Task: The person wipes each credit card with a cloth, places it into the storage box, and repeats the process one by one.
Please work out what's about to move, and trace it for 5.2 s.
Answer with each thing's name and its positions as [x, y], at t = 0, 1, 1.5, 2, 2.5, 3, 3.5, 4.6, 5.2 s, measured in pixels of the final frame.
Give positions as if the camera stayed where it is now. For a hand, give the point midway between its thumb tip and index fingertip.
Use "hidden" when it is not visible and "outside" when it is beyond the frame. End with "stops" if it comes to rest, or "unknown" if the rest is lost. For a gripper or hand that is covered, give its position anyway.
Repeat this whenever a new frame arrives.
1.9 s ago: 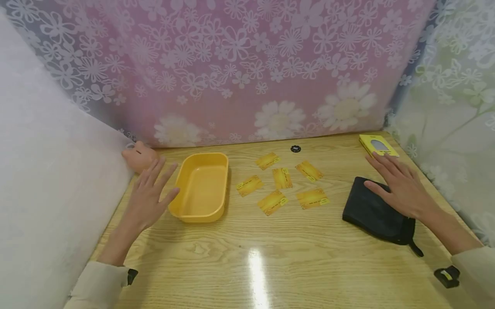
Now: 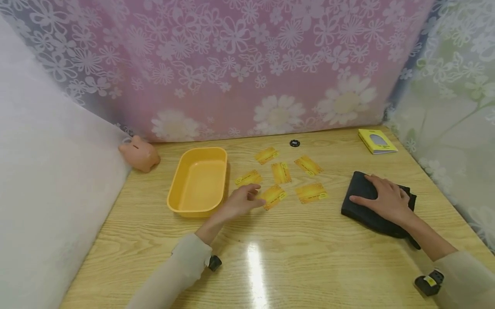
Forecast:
black cloth: [374, 207] [374, 207] [373, 208] [371, 210] [369, 210] [364, 204] [342, 197] [289, 204] [302, 198]
yellow credit card: [271, 197] [274, 196] [274, 197] [274, 196] [273, 200] [276, 199] [277, 177] [283, 167] [278, 170]
left hand: [268, 193] [272, 202] [272, 198] [274, 201] [271, 200] [276, 196] [276, 180] [278, 171] [275, 173]
right hand: [363, 185] [359, 188] [357, 189] [355, 192] [356, 192] [355, 179] [340, 172] [279, 180] [296, 173]

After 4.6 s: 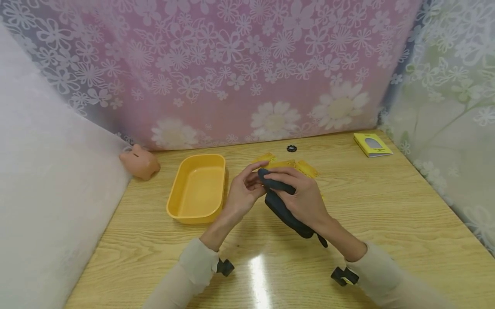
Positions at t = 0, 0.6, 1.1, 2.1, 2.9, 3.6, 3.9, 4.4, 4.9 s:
black cloth: [285, 206] [297, 200] [311, 197] [275, 201] [308, 195] [277, 203] [289, 198] [314, 194] [313, 194]
left hand: [273, 174] [271, 176] [268, 175] [269, 172] [265, 171] [271, 167] [272, 170] [265, 171] [263, 168]
right hand: [274, 183] [291, 176] [305, 173] [270, 180] [304, 168] [272, 179] [284, 175] [314, 168] [312, 170]

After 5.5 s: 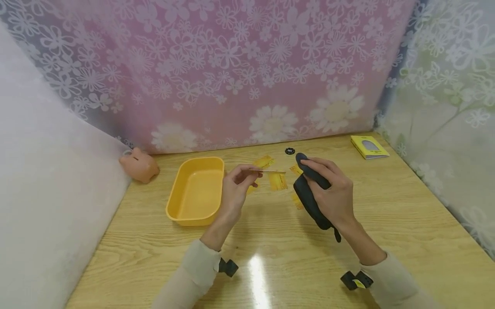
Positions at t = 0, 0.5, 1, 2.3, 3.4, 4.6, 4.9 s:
black cloth: [309, 194] [307, 191] [296, 196] [297, 193] [274, 201] [303, 195] [305, 198]
yellow credit card: [269, 172] [274, 173] [273, 165] [277, 169] [281, 166] [275, 170] [272, 169]
right hand: [308, 169] [306, 167] [293, 172] [297, 170] [272, 181] [305, 173] [308, 174]

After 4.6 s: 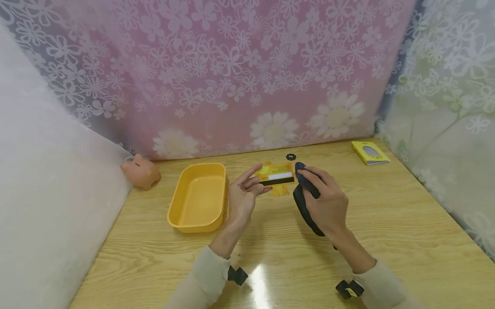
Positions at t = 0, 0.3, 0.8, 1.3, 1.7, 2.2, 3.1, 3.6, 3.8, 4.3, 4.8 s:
black cloth: [305, 201] [307, 203] [290, 208] [287, 211] [305, 206] [345, 199] [371, 200] [369, 199] [366, 200] [358, 201] [353, 201]
yellow credit card: [276, 175] [274, 174] [274, 177] [270, 182] [262, 184] [221, 179] [208, 187] stops
left hand: [267, 175] [265, 174] [268, 176] [265, 181] [253, 184] [215, 178] [203, 184] [205, 181] [204, 179] [236, 178] [257, 189]
right hand: [306, 178] [309, 180] [289, 188] [284, 190] [304, 184] [344, 175] [370, 175] [367, 173] [363, 175] [354, 176] [349, 176]

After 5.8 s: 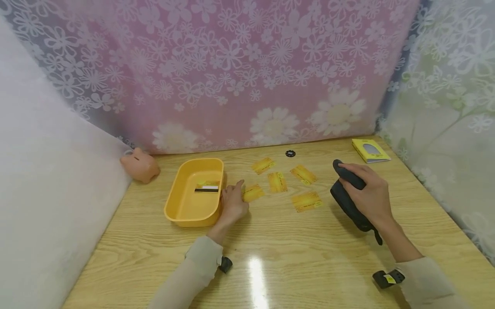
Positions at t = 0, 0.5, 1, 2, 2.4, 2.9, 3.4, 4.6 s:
black cloth: [348, 197] [347, 197] [344, 197] [326, 201] [314, 198] [286, 209] [278, 212] [309, 205]
yellow credit card: [251, 193] [253, 197] [259, 197] [269, 185] [269, 179] [273, 175] [279, 177] [269, 182]
left hand: [248, 192] [251, 196] [256, 199] [262, 182] [263, 179] [270, 178] [272, 179] [261, 183]
right hand: [344, 173] [343, 173] [340, 172] [321, 177] [309, 176] [278, 188] [271, 192] [305, 182]

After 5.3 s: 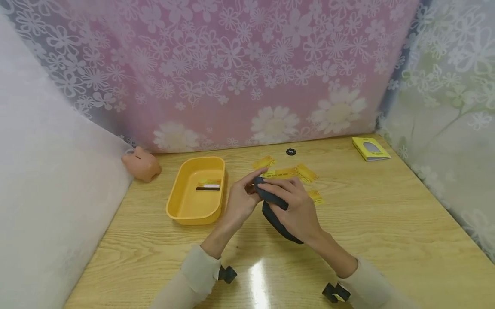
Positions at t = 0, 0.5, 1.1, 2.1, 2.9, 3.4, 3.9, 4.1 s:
black cloth: [277, 212] [280, 211] [299, 207] [274, 215] [305, 203] [315, 202] stops
yellow credit card: [280, 177] [279, 177] [273, 183] [276, 179] [267, 184] [262, 184] [264, 187] [266, 182]
left hand: [273, 179] [271, 181] [267, 183] [268, 182] [258, 180] stops
right hand: [270, 193] [273, 192] [294, 187] [269, 195] [302, 181] [311, 179] stops

